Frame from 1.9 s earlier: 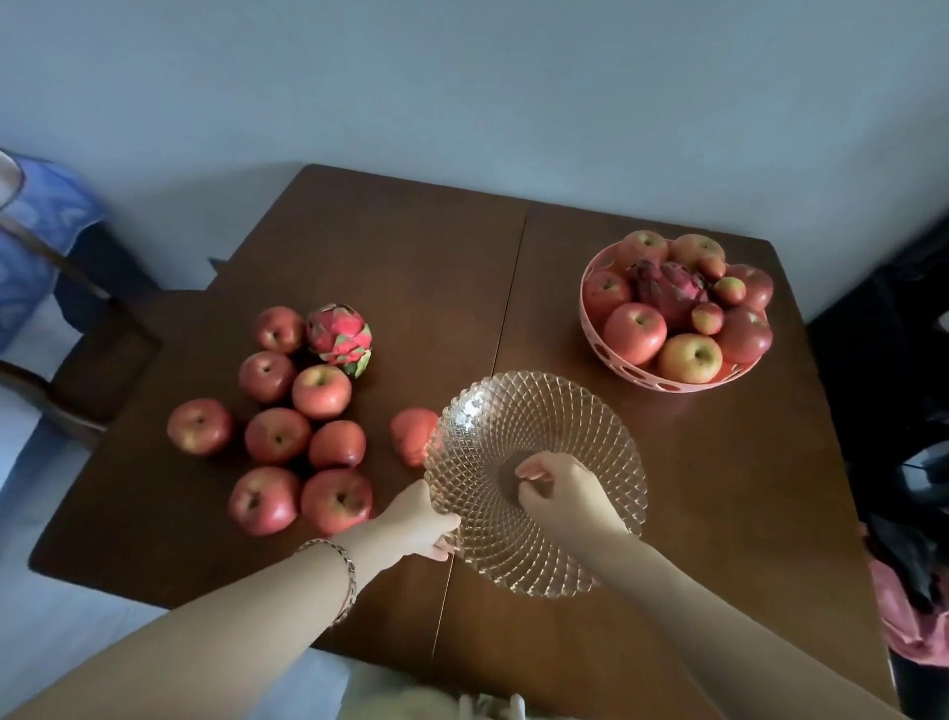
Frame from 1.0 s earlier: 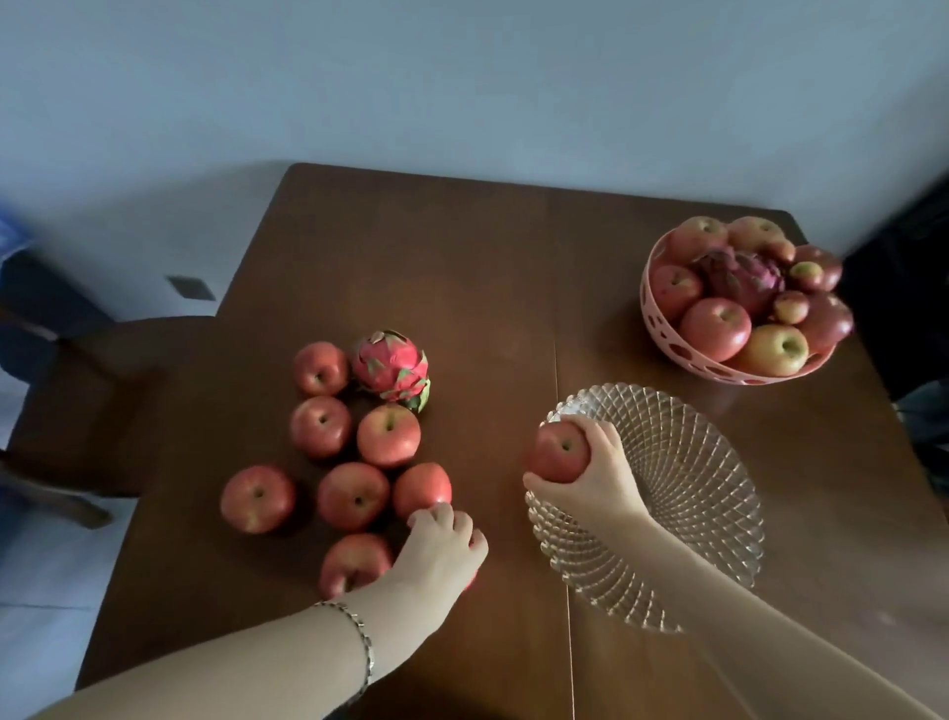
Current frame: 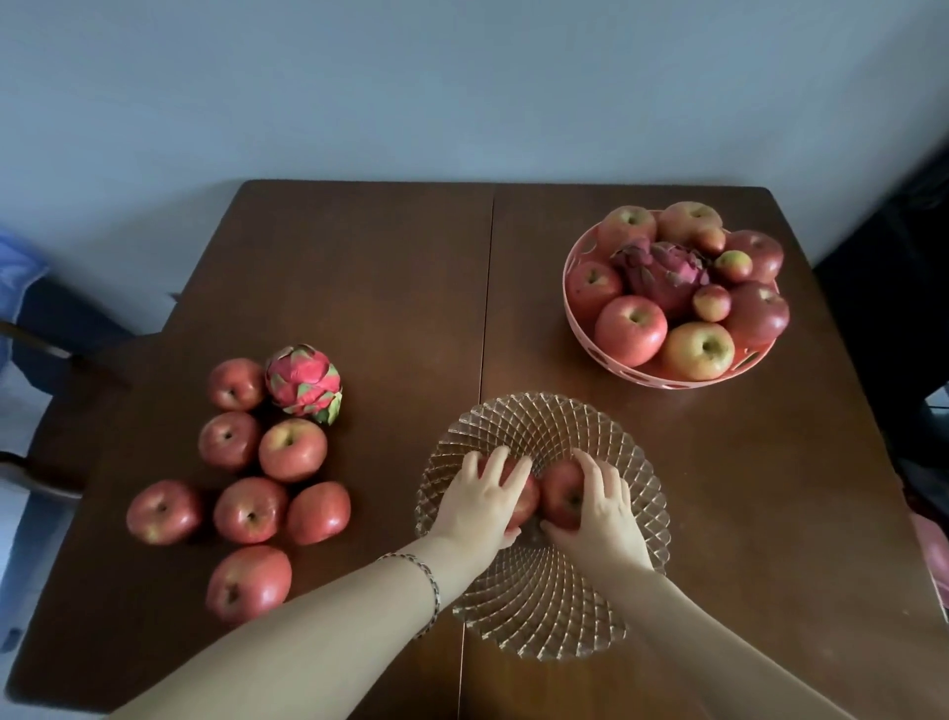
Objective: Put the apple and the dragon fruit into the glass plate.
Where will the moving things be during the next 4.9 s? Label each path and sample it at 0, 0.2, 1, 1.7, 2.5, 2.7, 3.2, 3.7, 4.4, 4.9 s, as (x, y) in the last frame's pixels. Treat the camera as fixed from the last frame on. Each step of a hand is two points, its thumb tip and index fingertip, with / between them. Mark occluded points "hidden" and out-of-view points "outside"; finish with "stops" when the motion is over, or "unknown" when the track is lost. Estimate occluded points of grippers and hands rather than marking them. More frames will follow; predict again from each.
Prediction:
red apple: (565, 491) (570, 502) (571, 445) (538, 444) (549, 444) (549, 444) (549, 444) (565, 450) (516, 426) (535, 444)
large red apple: (513, 496) (516, 497) (540, 515) stops
small red apple: (319, 512) (319, 512) (319, 512) (319, 512) (319, 512) (323, 511) (497, 479) (645, 505) (619, 476) (620, 482)
left hand: (516, 517)/(527, 445) (525, 521)/(530, 448) (547, 544)/(520, 474) (535, 532)/(528, 482) (399, 506)/(401, 438) (329, 528)/(341, 464) (504, 486)/(502, 440) (596, 453)/(563, 399) (532, 421)/(506, 413) (542, 430)/(513, 424)
right hand: (540, 522)/(575, 445) (545, 529)/(576, 460) (543, 475)/(575, 408) (533, 464)/(535, 412) (573, 430)/(593, 409) (571, 446)/(578, 421) (455, 517)/(495, 423) (597, 514)/(635, 474) (577, 484)/(612, 447) (578, 484)/(630, 455)

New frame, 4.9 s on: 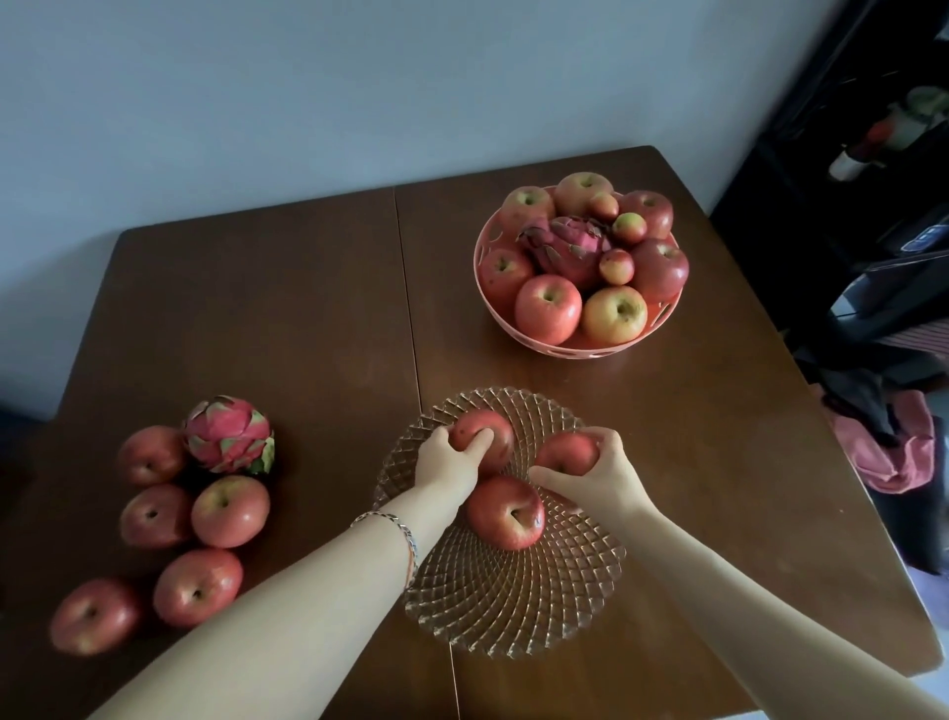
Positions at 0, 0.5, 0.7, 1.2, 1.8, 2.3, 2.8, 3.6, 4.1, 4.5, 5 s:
large red apple: (506, 512) (506, 512) (506, 512) (506, 512) (506, 512) (506, 512) (490, 526) (598, 521) (580, 548) (561, 541) (558, 539)
small red apple: (566, 460) (549, 448) (565, 449) (540, 446) (542, 462) (536, 461) (530, 479) (530, 479) (530, 479) (530, 479) (528, 470)
red apple: (197, 586) (197, 586) (197, 586) (197, 586) (197, 586) (197, 586) (201, 579) (508, 523) (492, 516) stops
left hand: (484, 426)/(457, 426) (485, 429)/(464, 414) (486, 428)/(464, 413) (486, 429)/(465, 414) (491, 431)/(466, 413) (469, 430)/(438, 408) (239, 589)/(156, 585) (524, 562)/(512, 482) (507, 549)/(496, 475) (507, 548)/(493, 478) (550, 556)/(491, 476)
right hand: (526, 472)/(573, 430) (564, 459)/(529, 431) (552, 416)/(540, 424) (544, 469)/(520, 413) (543, 498)/(520, 432) (532, 487)/(507, 407) (437, 523)/(421, 478) (563, 550)/(589, 479) (552, 555)/(570, 507) (547, 534)/(560, 491) (512, 473)/(535, 426)

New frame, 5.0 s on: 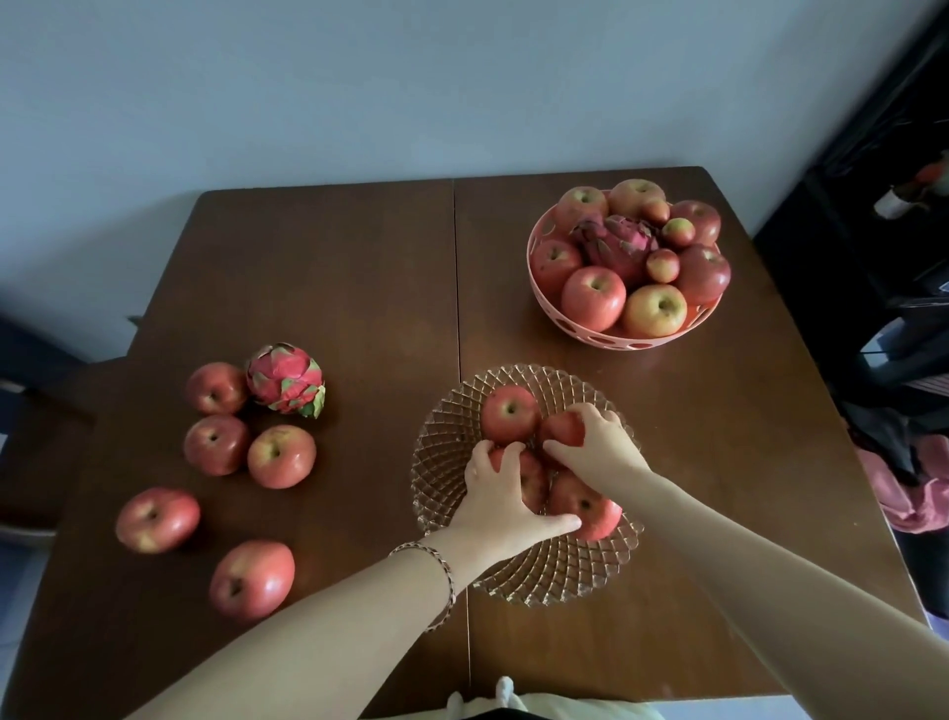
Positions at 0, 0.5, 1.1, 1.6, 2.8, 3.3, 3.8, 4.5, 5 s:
large red apple: (252, 579) (252, 579) (252, 579) (252, 579) (533, 545) (538, 547) (534, 547) stops
left hand: (574, 519)/(523, 444) (571, 483)/(496, 438) (544, 500)/(502, 447) (349, 529)/(315, 497) (484, 511)/(488, 456) (479, 520)/(485, 462) (472, 522)/(484, 458) (242, 470)/(198, 422) (203, 531)/(167, 480)
right hand: (545, 442)/(569, 405) (572, 425)/(580, 406) (562, 509)/(592, 465) (493, 487)/(499, 449) (510, 587)/(530, 506) (514, 615)/(542, 549) (508, 643)/(531, 543) (354, 476)/(353, 443) (284, 489)/(255, 437)

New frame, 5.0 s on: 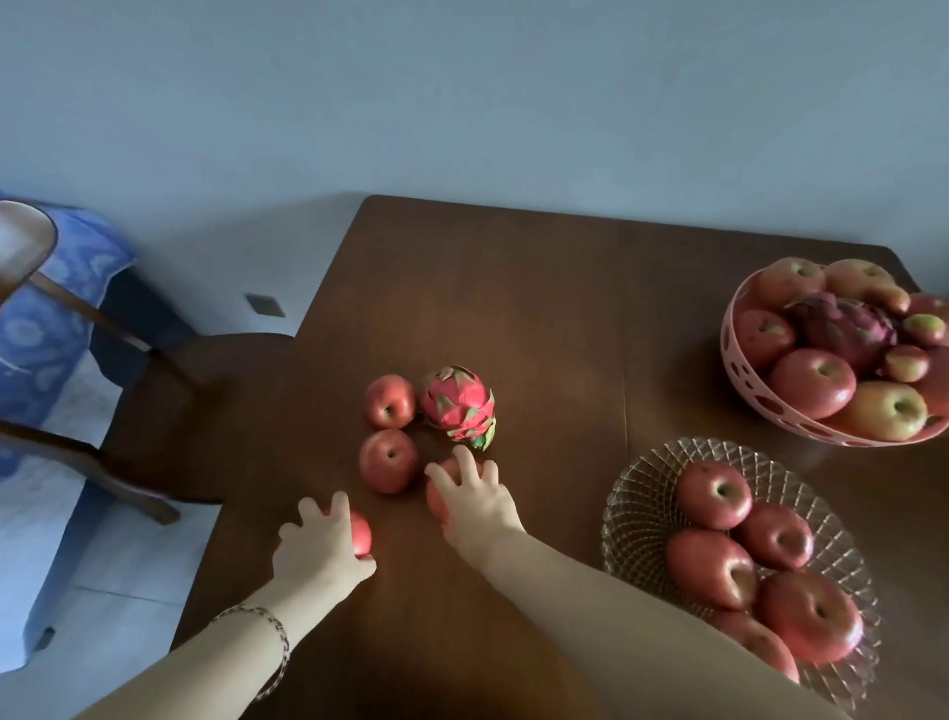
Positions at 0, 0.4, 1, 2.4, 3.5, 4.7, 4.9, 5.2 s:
large red apple: (756, 649) (756, 649) (756, 649) (768, 673) stops
red apple with yellow patch: (341, 536) (491, 484) (615, 562) (682, 602) (672, 606) stops
red-yellow apple: (452, 490) (615, 488) (658, 513) stops
dark red apple: (389, 460) (389, 460) (389, 460) (389, 460) (389, 460) (379, 425) (457, 426) (600, 503)
dark red apple: (390, 401) (390, 401) (390, 401) (390, 401) (390, 401) (420, 377) (541, 403) (740, 513)
left hand: (374, 553)/(339, 488) (529, 507)/(490, 440) (652, 605)/(624, 506) (708, 646)/(707, 562) (558, 501)/(549, 449) (403, 452)/(368, 392) (489, 453)/(450, 385) (640, 550)/(604, 450)
right hand: (452, 522)/(428, 461) (589, 527)/(604, 443) (643, 549)/(650, 452) outside/(753, 634) (692, 584)/(671, 541) (416, 404)/(412, 341) (497, 440)/(530, 374) (696, 538)/(735, 474)

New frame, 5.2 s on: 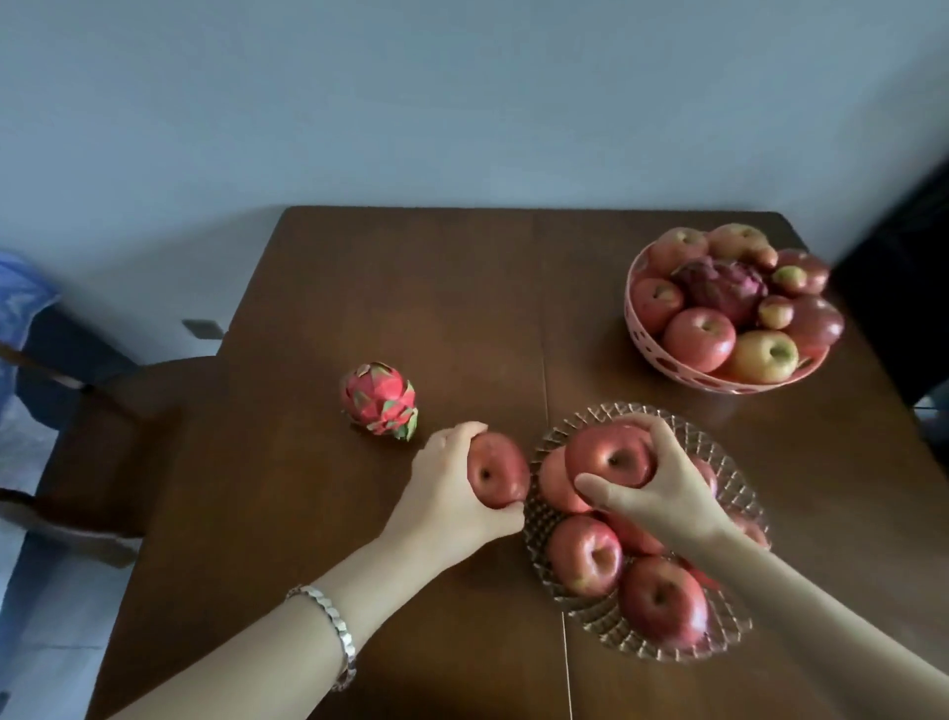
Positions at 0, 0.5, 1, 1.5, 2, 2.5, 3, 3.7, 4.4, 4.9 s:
glass lattice plate: (647, 530) (647, 530) (647, 530) (647, 530) (647, 530) (647, 530) (647, 530) (647, 530) (632, 521) (528, 347)
dark red apple: (494, 469) (612, 535) (644, 554) stops
dark red apple: (609, 459) (626, 457) (623, 464) (634, 469) stops
pink dragon fruit with green tips: (380, 399) (380, 399) (380, 399) (380, 399) (372, 391) (553, 385) (755, 529) (689, 505) stops
left hand: (526, 506)/(493, 419) (645, 575)/(614, 480) (685, 602)/(650, 498) (629, 510)/(584, 463) (418, 388)/(336, 382) (589, 399)/(532, 361) (668, 551)/(634, 465) (644, 518)/(557, 452) (636, 499)/(551, 476) (487, 326)/(480, 326)
right hand: (565, 485)/(604, 424) (605, 474)/(622, 420) (624, 457)/(624, 421) (642, 448)/(642, 413) (612, 410)/(598, 404) (622, 374)/(638, 347) (738, 498)/(762, 482) (762, 435)/(738, 453) (727, 478)/(717, 478) (585, 283)/(583, 293)

